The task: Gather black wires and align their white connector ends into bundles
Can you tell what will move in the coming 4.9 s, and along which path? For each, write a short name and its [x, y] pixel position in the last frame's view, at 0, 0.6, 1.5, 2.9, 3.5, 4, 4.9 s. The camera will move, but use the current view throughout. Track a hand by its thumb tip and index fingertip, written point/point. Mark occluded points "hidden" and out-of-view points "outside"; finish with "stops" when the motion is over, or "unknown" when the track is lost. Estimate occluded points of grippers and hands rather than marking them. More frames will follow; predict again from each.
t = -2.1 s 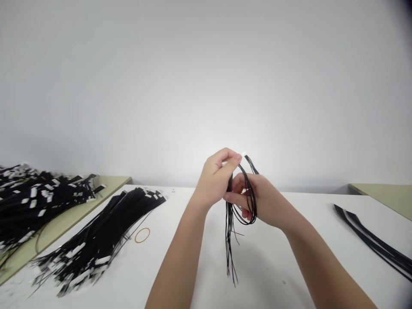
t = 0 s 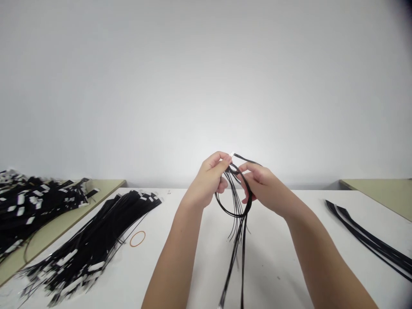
black wire harness with white connectors: [238, 193] [243, 195] [242, 186] [255, 189] [245, 170] [240, 162] [249, 174]
left hand: [232, 156]/[230, 166] [238, 164]/[234, 174] [230, 155]/[229, 165] [237, 159]/[240, 168] [220, 148]/[226, 152] [213, 146]/[221, 151] [227, 151]/[236, 155]
right hand: [242, 176]/[240, 181] [251, 183]/[256, 190] [254, 171]/[259, 183] [275, 150]/[269, 158] [271, 148]/[266, 150] [243, 167]/[246, 179] [244, 168]/[243, 174]

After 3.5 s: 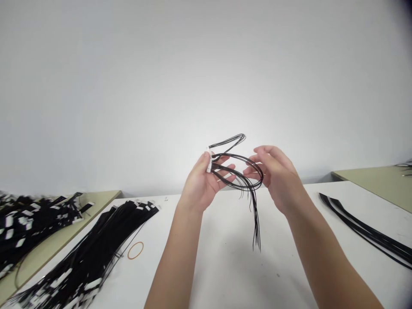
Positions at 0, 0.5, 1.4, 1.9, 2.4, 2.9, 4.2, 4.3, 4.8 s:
black wire harness with white connectors: [235, 172] [231, 165] [239, 175] [247, 180] [249, 189] [244, 185] [231, 184] [229, 184] [226, 182]
left hand: [210, 152]/[216, 156] [203, 151]/[211, 155] [216, 155]/[226, 159] [227, 156]/[239, 163] [231, 160]/[241, 169] [223, 157]/[229, 163] [220, 159]/[230, 165] [218, 159]/[228, 165] [215, 156]/[224, 163]
right hand: [257, 149]/[254, 151] [233, 170]/[238, 181] [234, 170]/[234, 176] [231, 170]/[230, 176] [239, 182]/[242, 194] [254, 164]/[251, 162] [237, 179]/[232, 186] [235, 178]/[230, 184] [234, 177]/[226, 172]

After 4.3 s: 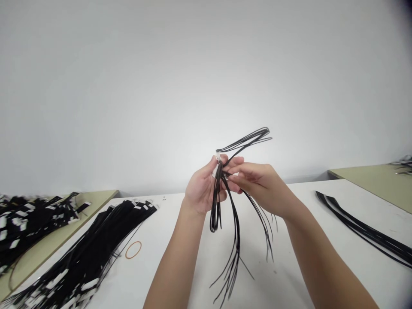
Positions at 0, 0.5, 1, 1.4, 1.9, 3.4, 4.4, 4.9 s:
black wire harness with white connectors: [227, 183] [224, 181] [228, 183] [230, 183] [234, 184] [238, 192] [239, 194] [239, 196]
left hand: [217, 157]/[226, 163] [213, 155]/[222, 161] [216, 156]/[224, 162] [216, 154]/[223, 159] [220, 155]/[225, 164] [225, 158]/[231, 169] [226, 159]/[231, 170] [231, 159]/[242, 176]
right hand: [233, 176]/[228, 182] [232, 175]/[224, 171] [232, 173]/[234, 180] [237, 174]/[235, 174] [318, 129]/[304, 130] [254, 166]/[254, 175] [255, 168]/[254, 175] [246, 170]/[243, 178]

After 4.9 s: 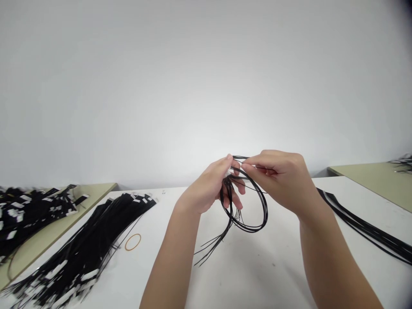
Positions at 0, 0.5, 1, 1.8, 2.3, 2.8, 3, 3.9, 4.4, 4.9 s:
black wire harness with white connectors: [241, 194] [243, 196] [235, 175] [237, 179] [237, 179] [241, 181] [241, 181] [242, 188] [243, 188] [245, 194]
left hand: [233, 155]/[244, 173] [235, 155]/[246, 175] [209, 145]/[221, 150] [215, 146]/[231, 151] [216, 146]/[232, 150] [219, 147]/[237, 155] [220, 147]/[237, 157] [226, 151]/[243, 158] [227, 152]/[245, 155] [232, 156]/[248, 157]
right hand: [249, 166]/[245, 175] [248, 165]/[246, 175] [243, 174]/[245, 178] [234, 178]/[233, 185] [235, 171]/[233, 179] [305, 136]/[298, 128] [350, 123]/[329, 123] [257, 164]/[255, 167] stops

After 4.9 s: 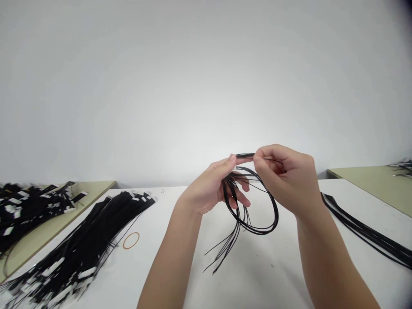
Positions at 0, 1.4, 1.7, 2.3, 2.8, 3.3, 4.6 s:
black wire harness with white connectors: [247, 195] [246, 176] [249, 180] [247, 186] [249, 189] stops
left hand: [235, 157]/[251, 158] [220, 147]/[240, 145] [225, 148]/[243, 152] [228, 151]/[247, 155] [229, 150]/[250, 155] [230, 151]/[250, 154] [232, 152]/[251, 158]
right hand: [260, 164]/[259, 169] [326, 142]/[307, 147] [349, 121]/[324, 128] [267, 167]/[266, 167] [264, 164]/[265, 167] [264, 162]/[263, 166] [262, 164]/[254, 166]

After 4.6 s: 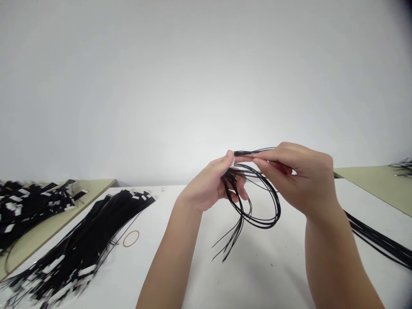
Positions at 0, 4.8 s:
black wire harness with white connectors: [248, 189] [241, 172]
left hand: [232, 151]/[251, 157] [214, 144]/[230, 143]

